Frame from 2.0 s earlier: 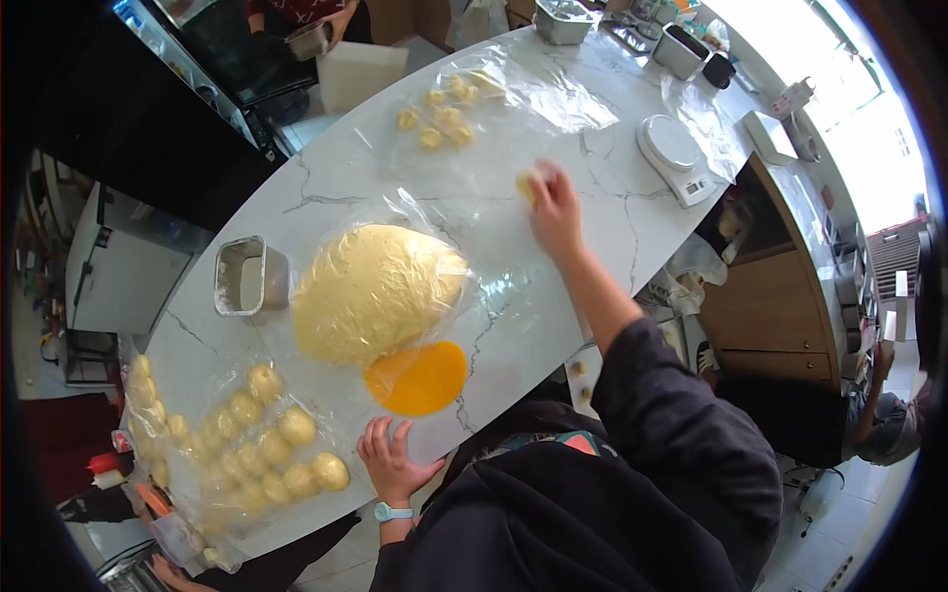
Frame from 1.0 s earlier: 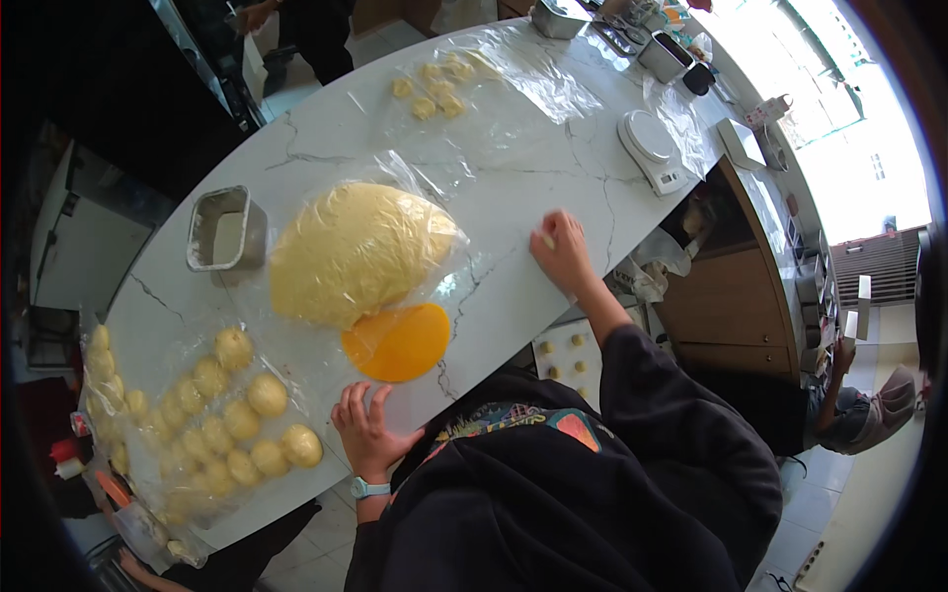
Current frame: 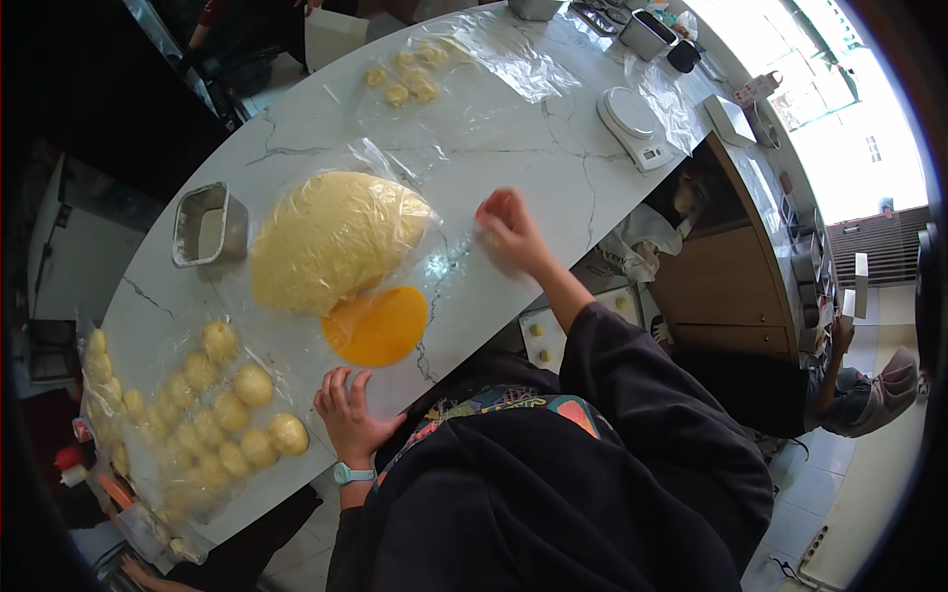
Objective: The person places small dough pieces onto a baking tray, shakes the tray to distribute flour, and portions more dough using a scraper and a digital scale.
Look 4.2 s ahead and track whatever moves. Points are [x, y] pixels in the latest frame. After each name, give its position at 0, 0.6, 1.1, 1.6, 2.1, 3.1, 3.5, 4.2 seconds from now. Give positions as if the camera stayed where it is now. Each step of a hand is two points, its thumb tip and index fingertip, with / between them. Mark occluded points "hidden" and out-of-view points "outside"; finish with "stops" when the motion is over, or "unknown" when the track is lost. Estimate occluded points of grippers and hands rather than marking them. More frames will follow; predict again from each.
small dough ball: hidden [501, 242] [524, 266] [545, 287] [563, 306] [633, 422] hidden hidden
small dough ball: [425, 92] [425, 92] [425, 92] [425, 92] [425, 92] [425, 92] [425, 92] [484, 227]
right hand: [478, 223]/[489, 206] [503, 250]/[523, 216] [491, 194]/[494, 181] [470, 204]/[477, 192] [541, 315]/[553, 288] [617, 364]/[624, 359] [469, 189]/[469, 166] [486, 205]/[481, 214]

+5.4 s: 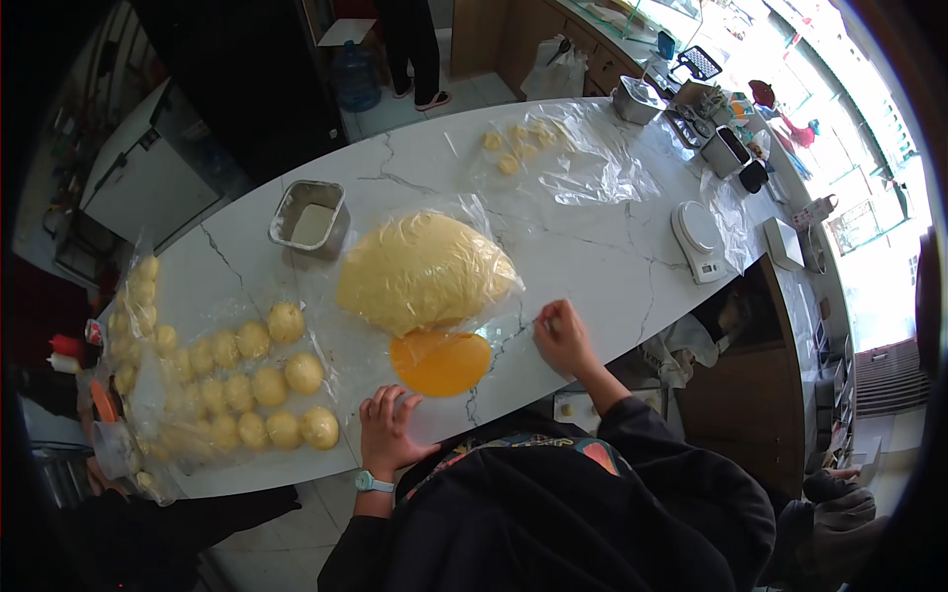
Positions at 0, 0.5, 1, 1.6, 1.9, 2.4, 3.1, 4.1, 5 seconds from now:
small dough ball: [550, 326] [567, 315] [573, 291] [552, 272] [574, 284] [570, 269] [549, 303] [560, 289] [606, 530]
left hand: [437, 440]/[418, 399] [429, 439]/[412, 395] [408, 411]/[393, 400] [532, 556]/outside [526, 555]/outside [527, 556]/outside [515, 542]/outside [454, 438]/[448, 398] [480, 406]/[492, 393]
right hand: [545, 318]/[553, 311] [555, 313]/[561, 304] [561, 286]/[569, 277] [543, 274]/[552, 264] [557, 281]/[563, 269] [554, 266]/[561, 255] [537, 301]/[541, 289] [564, 296]/[591, 269] [605, 528]/[610, 533]

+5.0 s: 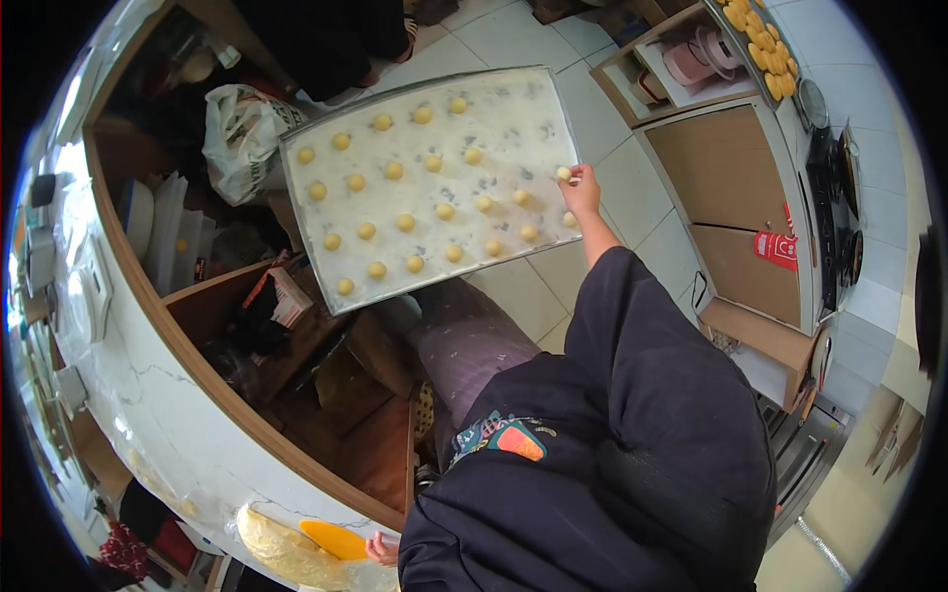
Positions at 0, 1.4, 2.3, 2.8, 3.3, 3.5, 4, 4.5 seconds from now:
small dough ball: [182, 500] [182, 500] [262, 507] [256, 507] [256, 518] [256, 522] [251, 520] [262, 524]
left hand: [391, 508]/[373, 514] [411, 561]/[386, 574] [413, 566]/[391, 580] [419, 571]/[396, 586] [416, 568]/[397, 581] stops
right hand: [559, 178]/[570, 165] [189, 523]/[175, 520] [267, 544]/[262, 540] [262, 540]/[253, 538] [226, 522]/[214, 521] [261, 542]/[251, 539] [263, 532]/[244, 537] [268, 534]/[259, 536]

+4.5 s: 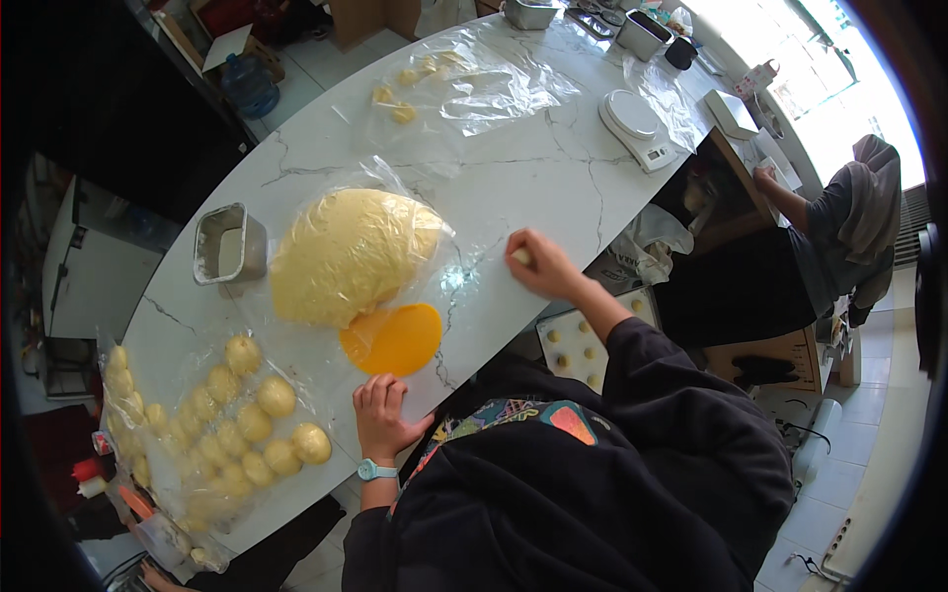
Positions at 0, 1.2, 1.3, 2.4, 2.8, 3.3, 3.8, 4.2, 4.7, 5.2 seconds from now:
small dough ball: [521, 258] [514, 254] [513, 254] [663, 422] [678, 418] hidden hidden hidden hidden hidden
small dough ball: [403, 114] [403, 114] [403, 114] [403, 114] [403, 114] [403, 114] [418, 113] [512, 241] [521, 238] [504, 250]
left hand: [427, 412]/[404, 389] [429, 412]/[407, 390] [429, 411]/[407, 390] [484, 370]/[481, 356] [466, 376]/[457, 367] [444, 399]/[421, 382] [433, 401]/[408, 382] [441, 400]/[414, 390] [440, 406]/[415, 396] [444, 412]/[410, 402]
right hand: [511, 259]/[511, 247] [496, 245]/[508, 218] [504, 252]/[524, 218] [654, 421]/[662, 422] [659, 398]/[666, 394] [492, 186]/[492, 159] [425, 116]/[419, 107] [522, 238]/[526, 218] [524, 226]/[518, 217] [510, 246]/[513, 239]

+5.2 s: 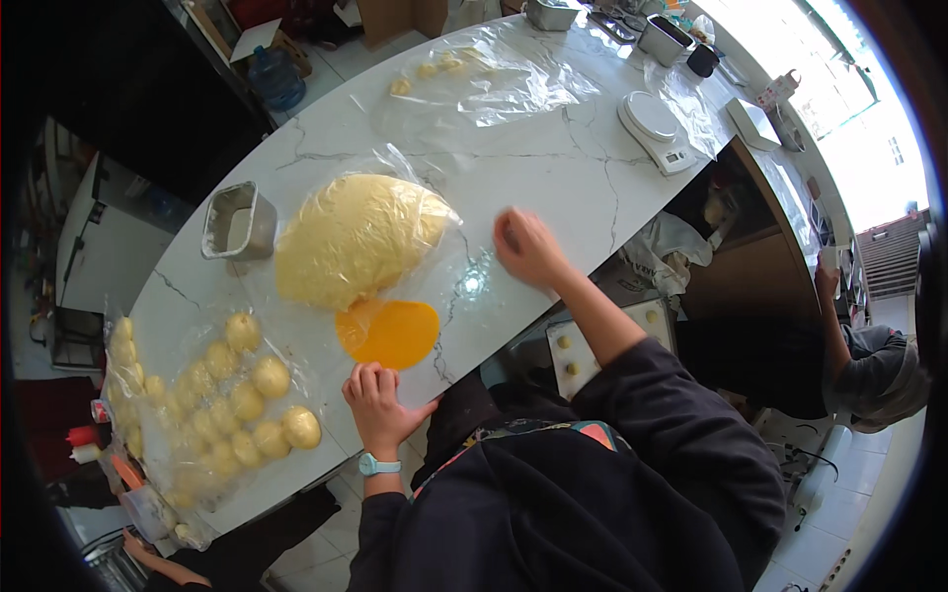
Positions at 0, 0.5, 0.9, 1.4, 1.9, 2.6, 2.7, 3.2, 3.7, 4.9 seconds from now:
small dough ball: [511, 237] [551, 243] [556, 234] [543, 220] [557, 193] [554, 232] [547, 222] [573, 226] [601, 231] [688, 449]
left hand: [430, 397]/[394, 382] [424, 402]/[388, 386] [433, 399]/[392, 380] [425, 391]/[386, 374] [431, 388]/[389, 373] [428, 389]/[395, 371] [424, 388]/[391, 370] [425, 382]/[393, 364] [445, 372]/[413, 358] [474, 352]/[456, 337]
right hand: [516, 228]/[519, 221] [534, 235]/[540, 226] [539, 223]/[546, 218] [537, 226]/[553, 200] [544, 200]/[547, 193] [546, 239]/[556, 209] [546, 228]/[565, 186] [546, 195]/[546, 181] [574, 251]/[586, 218] [665, 412]/[673, 411]

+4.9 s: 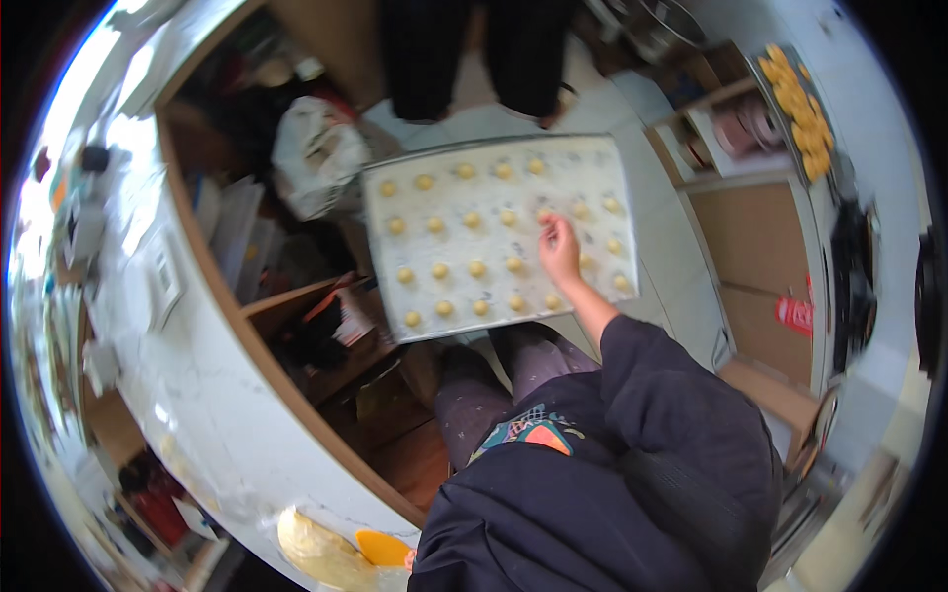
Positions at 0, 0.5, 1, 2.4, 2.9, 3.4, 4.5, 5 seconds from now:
small dough ball: [222, 502] [222, 502] [220, 506] [303, 473] hidden hidden [297, 514] hidden
clear plastic sheet: [191, 445] [191, 445] [199, 473] [217, 560] stops
left hand: [419, 518]/[405, 542] [432, 555]/[419, 574] [427, 565]/[424, 571] [445, 559]/[430, 576] stops
right hand: [540, 238]/[542, 223] [260, 509]/[238, 502] [231, 542]/[211, 530] [295, 506]/[285, 507] [266, 509]/[261, 510] [290, 523]/[287, 522] [278, 514]/[252, 502] [285, 519]/[275, 516]

